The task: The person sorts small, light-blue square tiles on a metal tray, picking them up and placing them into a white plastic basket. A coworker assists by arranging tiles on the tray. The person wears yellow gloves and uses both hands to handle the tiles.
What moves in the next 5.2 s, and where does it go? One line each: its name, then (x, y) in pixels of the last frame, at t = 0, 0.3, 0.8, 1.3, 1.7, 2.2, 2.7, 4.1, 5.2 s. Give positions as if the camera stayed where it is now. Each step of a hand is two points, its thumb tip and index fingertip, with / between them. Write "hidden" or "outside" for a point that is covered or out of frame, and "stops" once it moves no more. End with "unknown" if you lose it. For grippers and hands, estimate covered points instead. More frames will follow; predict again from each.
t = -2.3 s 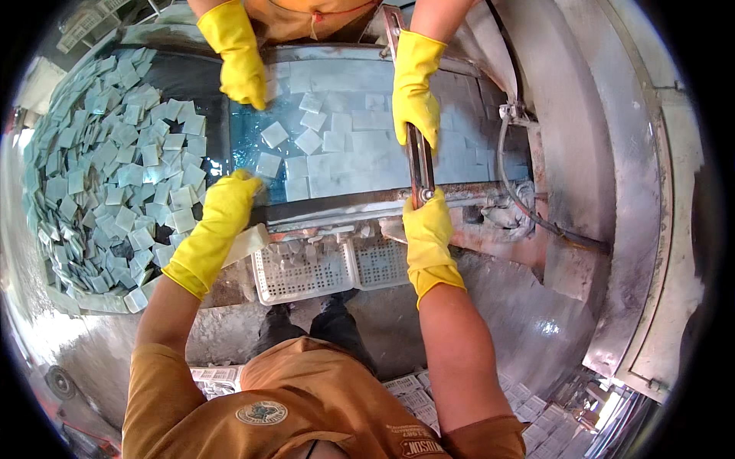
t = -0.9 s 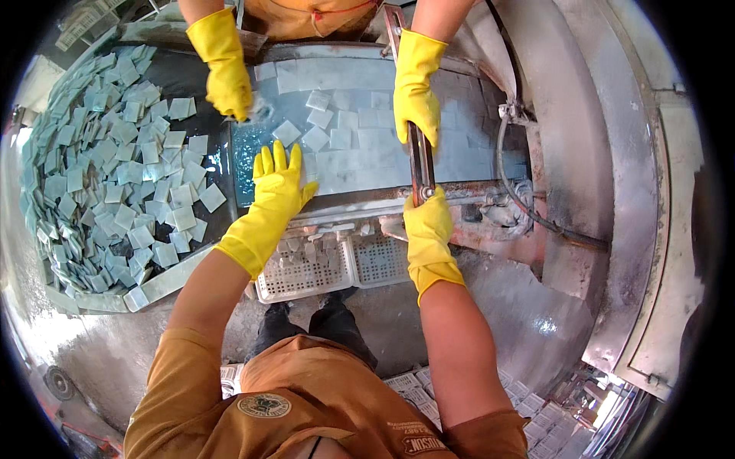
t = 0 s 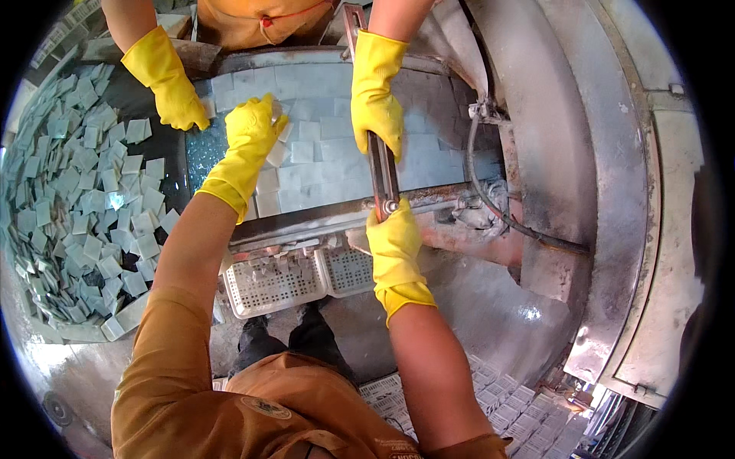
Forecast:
left hand: (281, 117)/(272, 102) (253, 120)/(256, 106) (266, 128)/(265, 120) (291, 147)/(275, 112) (137, 186)/(116, 165) (240, 148)/(218, 125) (249, 160)/(248, 129) (230, 213)/(226, 196) (261, 209)/(243, 180)

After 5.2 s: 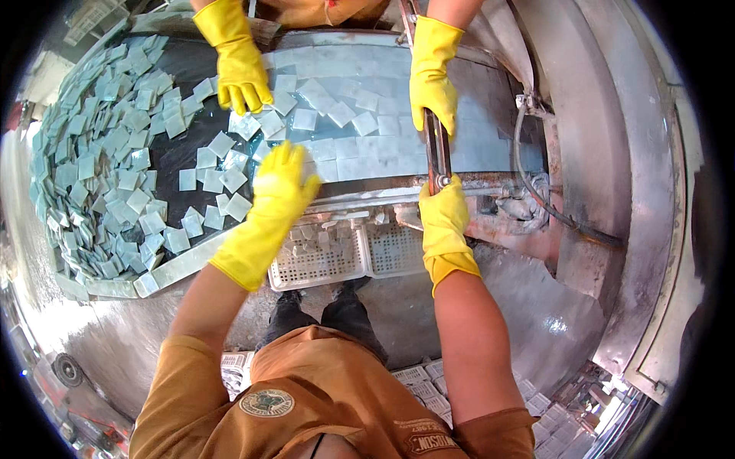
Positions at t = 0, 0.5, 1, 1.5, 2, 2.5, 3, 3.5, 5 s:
light-blue square tile: hidden hidden (265, 180) (273, 178) (282, 175) (299, 169) stops
left hand: (314, 178)/(299, 149) (264, 153)/(254, 155) (255, 162)/(238, 126) (291, 179)/(273, 151) (267, 156)/(264, 140) (296, 143)/(294, 125) (262, 134)/(266, 122) (298, 135)/(299, 111) (255, 198)/(263, 168)

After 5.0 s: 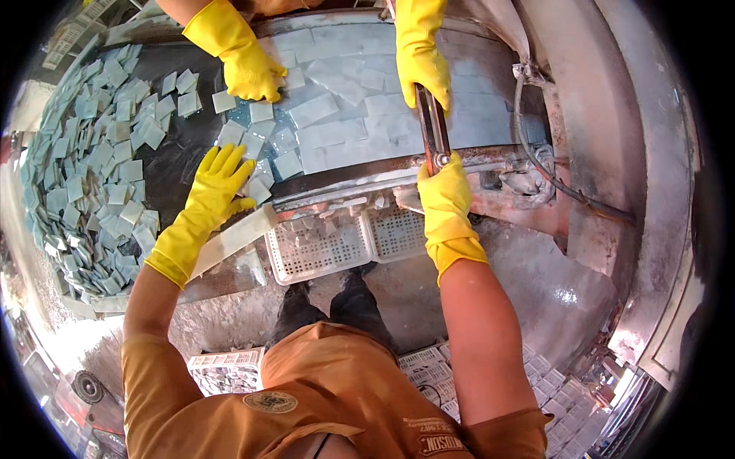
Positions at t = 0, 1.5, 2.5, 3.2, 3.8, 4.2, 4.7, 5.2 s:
left hand: (246, 195)/(251, 164) (275, 190)/(270, 169) (296, 157)/(299, 129) (297, 172)/(296, 166) (293, 148)/(291, 125) (300, 143)/(294, 112) (269, 141)/(270, 118) (253, 154)/(256, 130)

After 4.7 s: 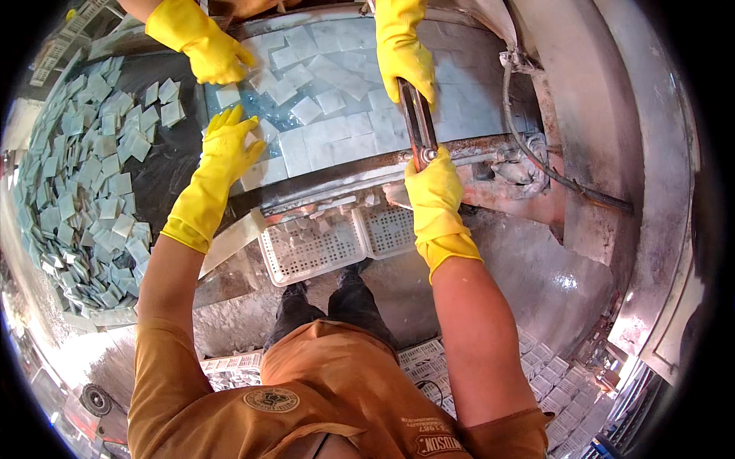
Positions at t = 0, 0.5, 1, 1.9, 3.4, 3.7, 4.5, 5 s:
light-blue square tile: hidden hidden hidden hidden (174, 113) (174, 113) (226, 121) (273, 109)
left hand: (256, 144)/(256, 121) (240, 158)/(242, 134) (255, 149)/(250, 132) (260, 178)/(255, 174) (236, 166)/(230, 157) (231, 169)/(230, 158) (227, 134)/(217, 113) (273, 122)/(261, 101)

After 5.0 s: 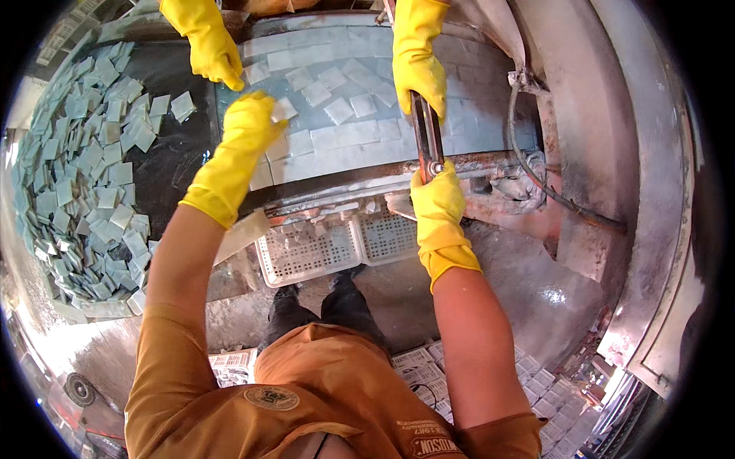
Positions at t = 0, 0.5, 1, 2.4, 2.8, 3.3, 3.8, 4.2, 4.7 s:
light-blue square tile: (203, 224) (203, 224) (203, 224) (207, 159) (232, 145) (247, 141) hidden hidden hidden
left hand: (281, 123)/(271, 101) (234, 183)/(226, 155) (282, 193)/(277, 180) (199, 167)/(201, 139) (228, 127)/(206, 101) (235, 113)/(203, 93) (203, 125)/(192, 104) (345, 120)/(323, 81) (343, 129)/(351, 97)
right hand: (419, 172)/(440, 165) (414, 172)/(439, 164) (421, 168)/(442, 161) (432, 168)/(459, 160) (426, 169)/(449, 161) (422, 172)/(445, 163) stops

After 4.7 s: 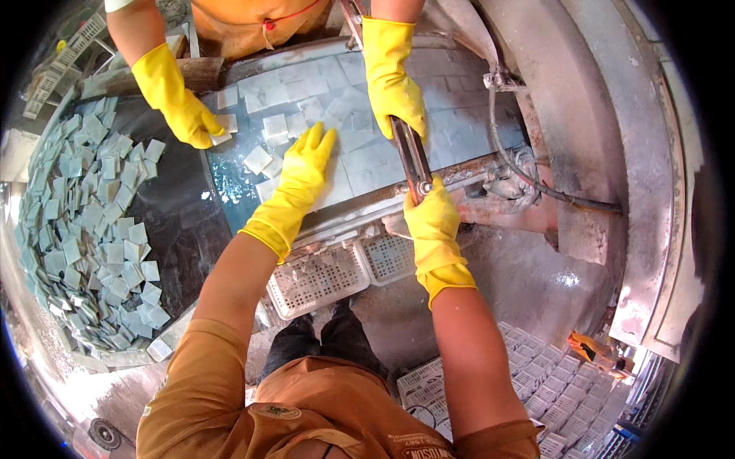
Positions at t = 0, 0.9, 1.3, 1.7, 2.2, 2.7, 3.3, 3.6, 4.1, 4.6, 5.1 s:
left hand: (332, 160)/(334, 128) (331, 177)/(317, 142) (347, 143)/(354, 117) (374, 128)/(369, 121) (272, 125)/(252, 108) (334, 155)/(324, 125) (261, 139)/(263, 122) (303, 139)/(277, 115) (304, 138)/(299, 129) (277, 147)/(277, 136) (276, 145)/(275, 141)

